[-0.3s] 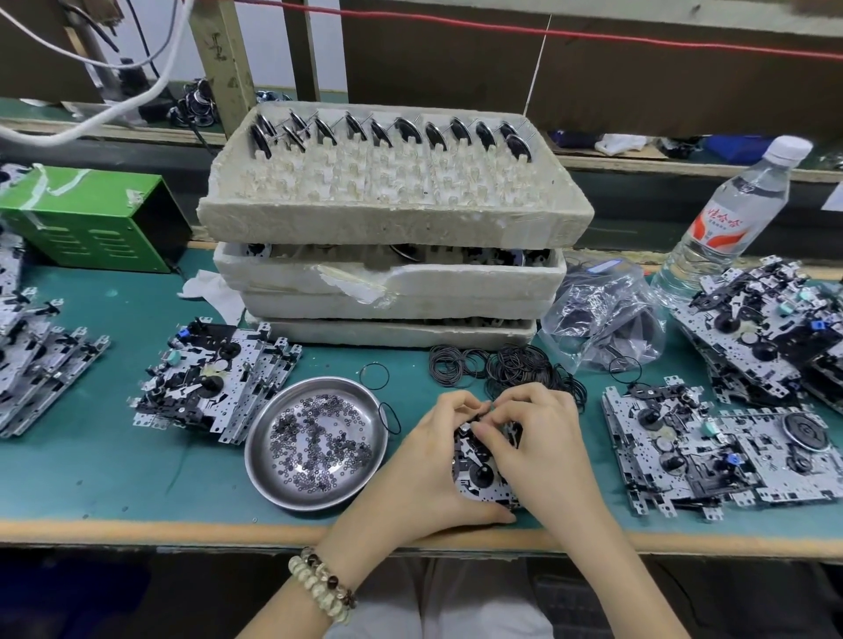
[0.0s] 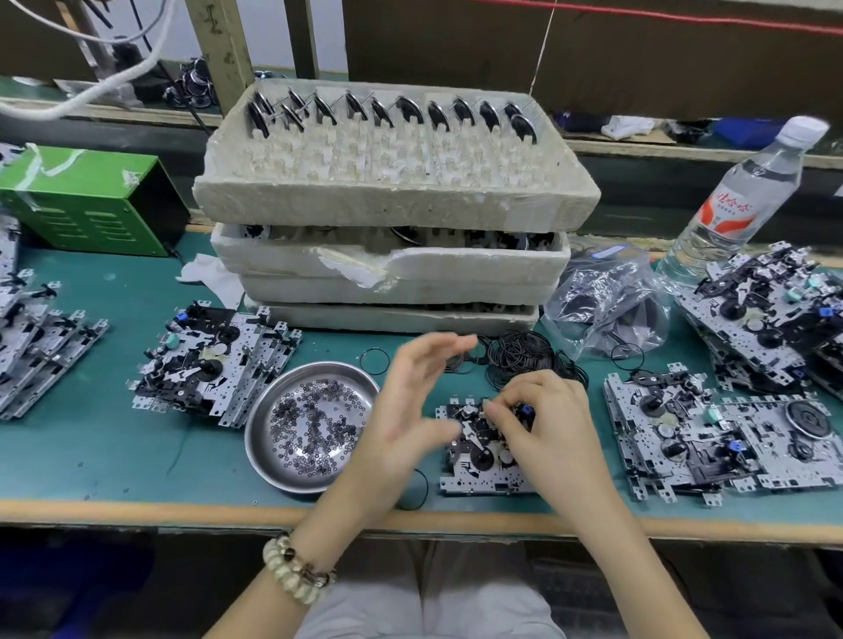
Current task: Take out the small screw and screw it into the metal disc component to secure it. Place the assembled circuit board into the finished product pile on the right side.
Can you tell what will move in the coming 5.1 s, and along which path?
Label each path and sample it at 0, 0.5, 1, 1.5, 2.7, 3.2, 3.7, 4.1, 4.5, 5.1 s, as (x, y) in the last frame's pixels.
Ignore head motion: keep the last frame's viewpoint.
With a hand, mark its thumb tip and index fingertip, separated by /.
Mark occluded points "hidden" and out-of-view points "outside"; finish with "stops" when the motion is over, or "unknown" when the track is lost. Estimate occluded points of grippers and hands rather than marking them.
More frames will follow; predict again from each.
metal mechanism board with black parts: hidden (481, 453) (484, 447) (474, 450) (558, 412) (745, 406) outside (815, 425) (810, 433) (778, 435)

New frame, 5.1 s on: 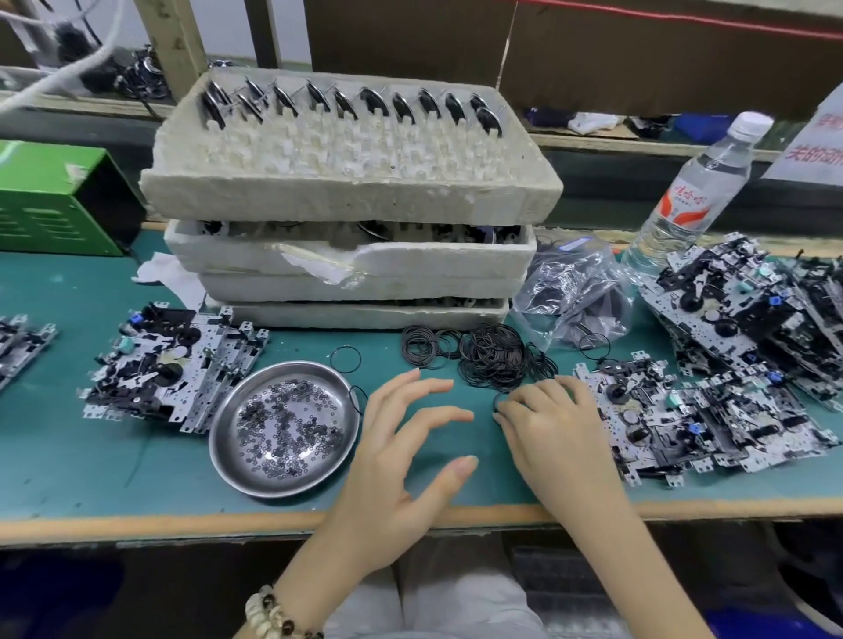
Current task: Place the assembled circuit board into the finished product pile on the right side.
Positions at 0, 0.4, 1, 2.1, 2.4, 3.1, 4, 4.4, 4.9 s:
metal mechanism board with black parts: (155, 364) (155, 364) (155, 364) (155, 364) (155, 364) (165, 369) (246, 349) (454, 437) (445, 436)
thin black rubber ring: (504, 407) (504, 403) (504, 407) (523, 402) (513, 413) (446, 401) (488, 392) (557, 388) (539, 392)
thin black rubber ring: (360, 401) (360, 401) (367, 386) (370, 354) stops
left hand: (471, 448)/(470, 415) (333, 409)/(328, 391) (328, 391)/(349, 388) (364, 451)/(372, 453) (412, 339)/(406, 310) (199, 329)/(177, 362) (262, 306)/(238, 344) (425, 379)/(432, 415) (407, 435)/(392, 424)
right hand: (511, 417)/(515, 415) (523, 409)/(521, 418) (523, 414)/(523, 419) (535, 419)/(537, 411) (528, 412)/(525, 411) (464, 392)/(463, 387) (503, 385)/(500, 386) (580, 377)/(575, 374) (498, 400)/(492, 390)

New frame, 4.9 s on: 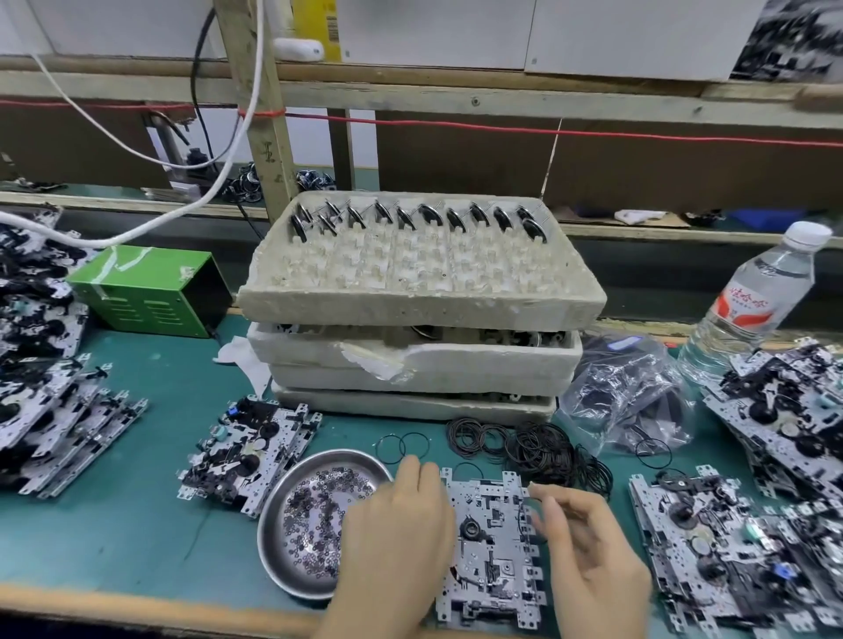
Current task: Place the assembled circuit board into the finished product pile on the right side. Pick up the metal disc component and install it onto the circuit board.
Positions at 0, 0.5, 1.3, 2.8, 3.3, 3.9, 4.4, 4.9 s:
black and silver metal disc: (298, 228) (299, 231) (385, 303) (509, 511) (511, 526) (511, 533) (510, 534) (515, 562)
thin black rubber ring: (585, 517) (564, 521) (562, 520) (534, 520) hidden hidden hidden hidden
left hand: (447, 540)/(433, 528) (291, 209)/(276, 230) (372, 291)/(373, 307) (477, 488)/(479, 491) (479, 505)/(480, 518) (477, 511)/(475, 523) (487, 514)/(481, 520) (482, 481)/(476, 471)
right hand: (543, 514)/(536, 502) (558, 509)/(557, 506) (562, 507)/(567, 512) (515, 488)/(534, 534) (518, 532)/(557, 532) (513, 537)/(558, 540) (519, 539)/(564, 540) (516, 587)/(569, 590)

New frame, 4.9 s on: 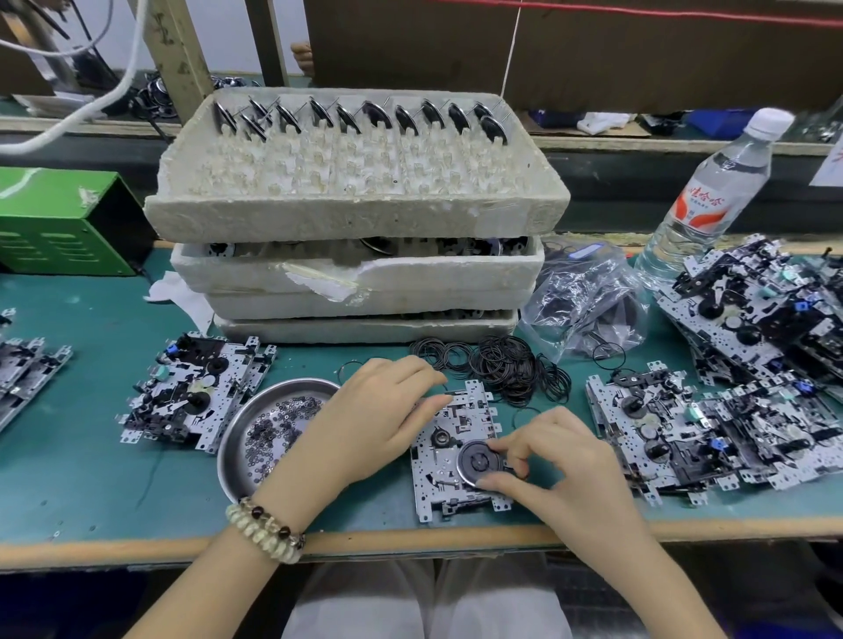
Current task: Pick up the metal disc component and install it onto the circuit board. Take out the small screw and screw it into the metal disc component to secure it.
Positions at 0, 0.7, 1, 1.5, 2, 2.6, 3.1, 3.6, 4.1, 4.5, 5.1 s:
metal mechanism board with black parts: (458, 452) (482, 465) (476, 462) (478, 463) (477, 459) (454, 459) (462, 456) (462, 456) (462, 456) (475, 461) (466, 461)
black and silver metal disc: (481, 464) (493, 424) (493, 422) (491, 426) (484, 424) hidden hidden hidden hidden hidden hidden
left hand: (446, 394)/(440, 387) (506, 410)/(499, 406) (504, 415)/(498, 414) (504, 413)/(505, 407) (416, 419)/(446, 401) (269, 435)/(276, 414) (281, 517)/(301, 509) (281, 518)/(303, 514) (323, 497)/(334, 479) (508, 520)/(462, 396) (484, 497)/(452, 390)
right hand: (482, 485)/(531, 481) (487, 444)/(514, 457) (446, 488)/(468, 485) (527, 469)/(528, 467) (532, 451)/(548, 500) (403, 530)/(424, 544) (343, 484)/(342, 469) (332, 455)/(324, 451) (346, 421)/(356, 421) (440, 436)/(448, 431) (426, 428)/(433, 431)

